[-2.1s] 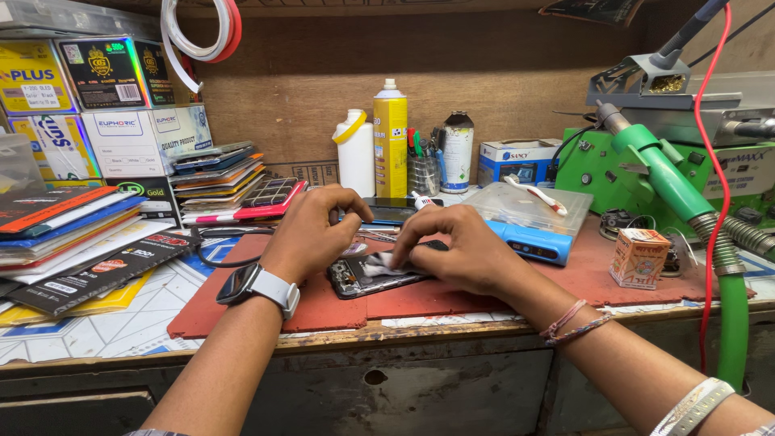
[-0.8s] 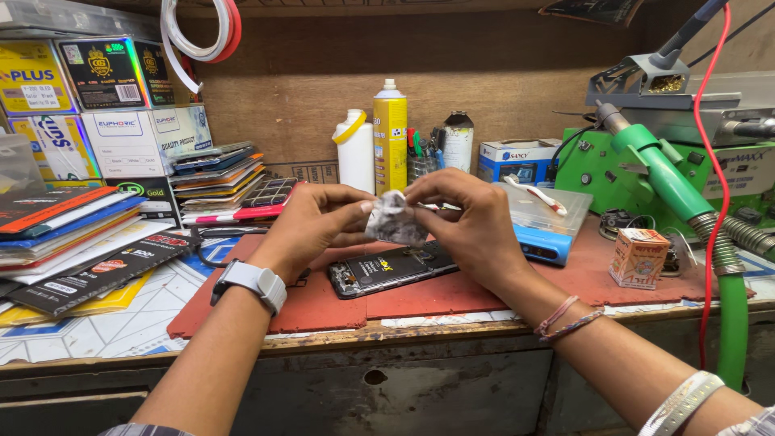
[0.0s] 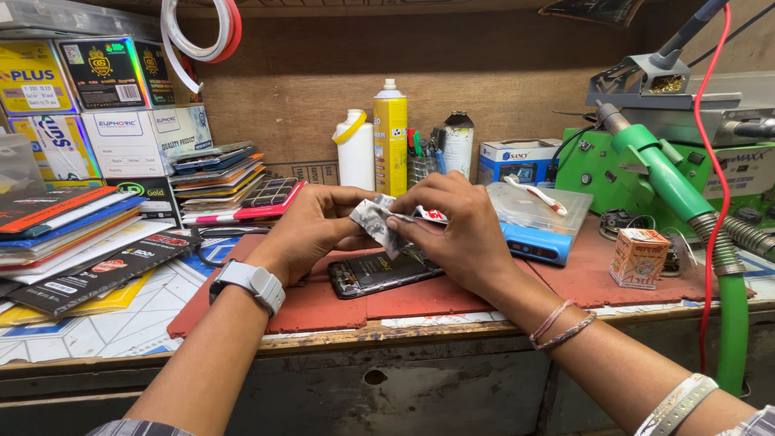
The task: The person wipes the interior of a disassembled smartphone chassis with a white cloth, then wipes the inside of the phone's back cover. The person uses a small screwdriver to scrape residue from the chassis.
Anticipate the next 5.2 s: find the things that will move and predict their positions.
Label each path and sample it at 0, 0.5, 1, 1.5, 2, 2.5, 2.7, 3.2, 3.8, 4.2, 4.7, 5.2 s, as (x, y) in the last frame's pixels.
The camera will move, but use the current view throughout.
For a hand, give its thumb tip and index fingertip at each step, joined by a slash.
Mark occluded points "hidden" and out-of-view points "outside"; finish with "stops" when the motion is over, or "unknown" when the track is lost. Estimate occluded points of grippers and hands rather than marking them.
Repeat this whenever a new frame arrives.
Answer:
white cleaning cloth: (379, 223) (382, 217) (370, 268) (373, 271) (390, 271) (390, 266) (384, 276) (402, 272) (381, 273) (390, 272) (395, 265) (393, 271)
left hand: (375, 226)/(391, 205) (359, 211)/(371, 197) (340, 218)/(349, 222) (307, 189)/(324, 189) (311, 191)/(328, 191) (311, 192)/(328, 192) (311, 192)/(329, 192) (354, 223)/(366, 219) (370, 265)/(367, 257) stops
right hand: (392, 226)/(397, 213) (399, 229)/(400, 212) (397, 262)/(385, 263) (402, 252)/(391, 269) (412, 245)/(410, 268) (416, 243)/(410, 266) (412, 259)/(403, 277) (414, 251)/(415, 262) (404, 275)/(399, 276) (407, 266)/(405, 270) (403, 267)/(415, 261) (404, 278)/(410, 267)

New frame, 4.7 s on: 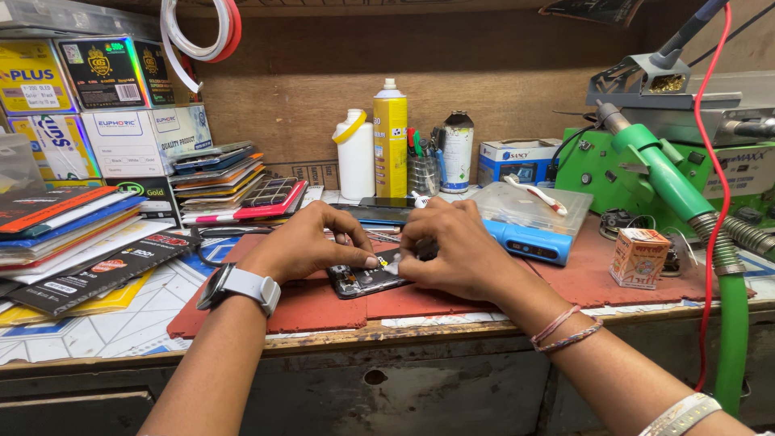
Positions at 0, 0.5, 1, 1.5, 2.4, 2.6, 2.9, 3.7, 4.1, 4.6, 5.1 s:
white cleaning cloth: (395, 265) (392, 271) (391, 257) (394, 247) (399, 251) (400, 284) (384, 284) (416, 246) (430, 246) (421, 241) (419, 245)
left hand: (370, 267)/(365, 259) (369, 266)/(366, 258) (370, 268)/(366, 260) (353, 251)/(367, 257) (353, 249)/(367, 255) (354, 251)/(367, 256) (359, 254)/(368, 254) (382, 268)/(386, 253) stops
right hand: (403, 267)/(415, 261) (403, 277)/(410, 267) (404, 262)/(409, 258) (421, 248)/(400, 254) (424, 237)/(399, 233) (411, 265)/(402, 261) (399, 290)/(406, 277) (427, 249)/(440, 246) (436, 235)/(453, 238) (439, 243)/(436, 239) (431, 244)/(434, 243)

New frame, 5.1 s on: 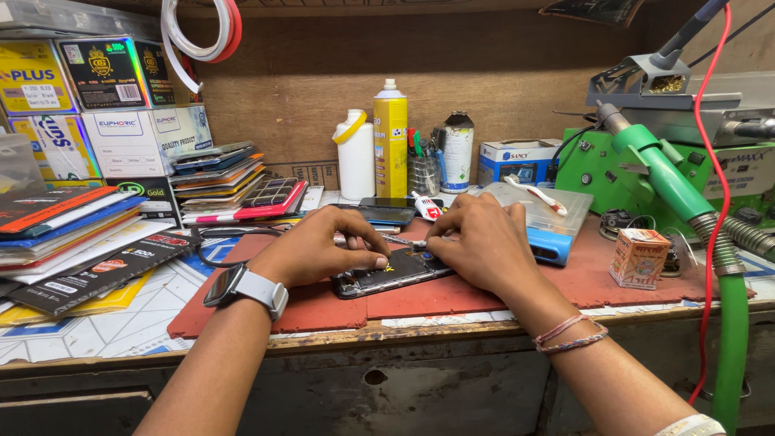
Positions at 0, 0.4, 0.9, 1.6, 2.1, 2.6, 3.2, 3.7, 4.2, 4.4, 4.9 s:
white cleaning cloth: (419, 245) (424, 244) (416, 245) (424, 244) (419, 241) (413, 243) (392, 251) (393, 266) (390, 269) (390, 269) (387, 276)
left hand: (384, 269)/(388, 254) (384, 268)/(386, 254) (382, 268)/(386, 253) (383, 268)/(386, 255) (384, 268)/(386, 254) (382, 268)/(386, 255) (382, 251)/(388, 241) (377, 273)/(378, 267) (371, 271)/(379, 265) (377, 271)/(380, 264) (379, 276)/(382, 268)
right hand: (431, 244)/(434, 243) (437, 242)/(445, 240) (425, 248)/(432, 244) (436, 244)/(446, 243) (430, 242)/(434, 243) (428, 246)/(428, 244) (407, 244)/(405, 224) (414, 272)/(403, 270) (417, 265)/(400, 268) (411, 267)/(394, 261) (409, 270)/(403, 261)

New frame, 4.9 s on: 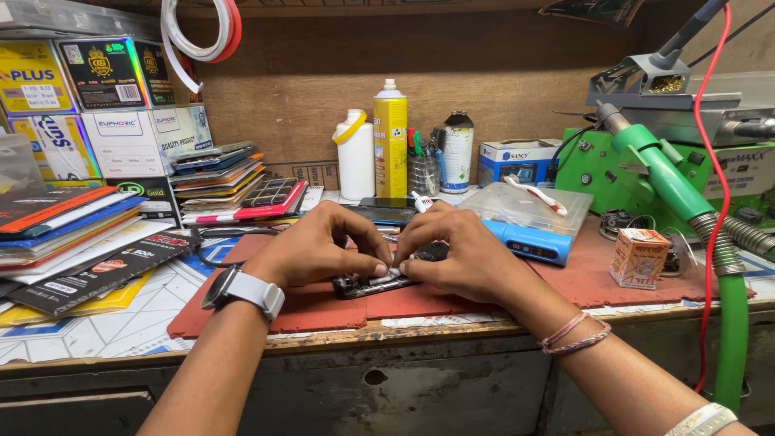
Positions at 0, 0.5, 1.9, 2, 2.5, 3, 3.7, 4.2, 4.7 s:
white cleaning cloth: (387, 275) (383, 262) (394, 264) (395, 263) (414, 234) (435, 225) (422, 245) (398, 233) (376, 246)
phone back cover: (381, 214) (381, 214) (381, 214) (381, 214) (387, 217) (398, 195) (377, 194) (371, 202) (356, 202)
left hand: (380, 275)/(382, 267) (366, 268)/(364, 264) (378, 267)/(379, 255) (382, 266)/(382, 255) (363, 223)/(377, 214) (372, 204)/(376, 193) (359, 161)/(372, 153) (350, 173)/(381, 167) (336, 172)/(371, 168)
right hand: (410, 269)/(404, 260) (417, 245)/(409, 241) (403, 270)/(397, 260) (397, 274)/(398, 262) (425, 221)/(411, 211) (442, 186)/(448, 221) (426, 207)/(431, 202) (411, 226)/(399, 218) (412, 256)/(388, 256)

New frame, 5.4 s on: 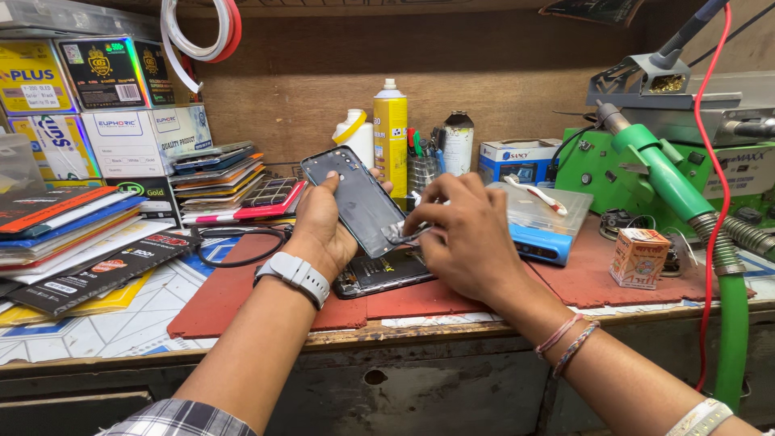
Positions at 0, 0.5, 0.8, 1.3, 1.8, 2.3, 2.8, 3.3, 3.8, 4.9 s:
white cleaning cloth: (401, 233) (380, 240) (393, 237) (376, 216) (369, 190) (376, 182) (382, 173) (358, 209) (375, 230) (409, 202)
phone back cover: (355, 201) (355, 203) (359, 205) (378, 211) (390, 224) (390, 227) (390, 229) (367, 199) (344, 189) (376, 220)
left hand: (330, 173)/(365, 167) (333, 172)/(371, 167) (333, 163)/(371, 166) (325, 150)/(395, 162) (343, 152)/(400, 159) (340, 146)/(410, 161) (345, 144)/(419, 164) (305, 142)/(376, 151) (334, 156)/(345, 157) (397, 170)/(342, 153)
right hand: (430, 234)/(415, 236) (414, 265)/(388, 258) (418, 253)/(383, 238) (389, 233)/(381, 195) (388, 236)/(381, 208) (386, 243)/(375, 200) (384, 238)/(380, 185) (379, 270)/(364, 228) (394, 251)/(388, 239) (408, 226)/(407, 214)

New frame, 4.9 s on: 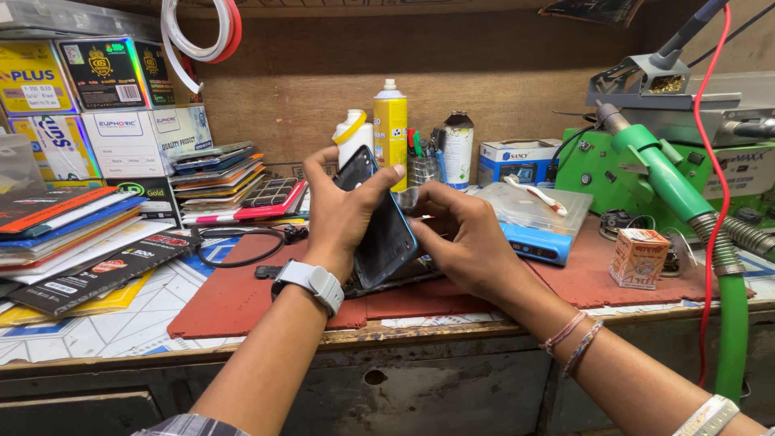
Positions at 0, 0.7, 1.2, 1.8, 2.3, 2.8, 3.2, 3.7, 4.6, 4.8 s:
left hand: (397, 169)/(341, 151) (364, 165)/(352, 136) (382, 171)/(345, 130) (384, 171)/(352, 147) (389, 176)/(370, 155) (386, 181)/(384, 167) (387, 184)/(386, 171) (386, 190)/(388, 178) (387, 195)/(369, 173) (391, 194)/(341, 162)

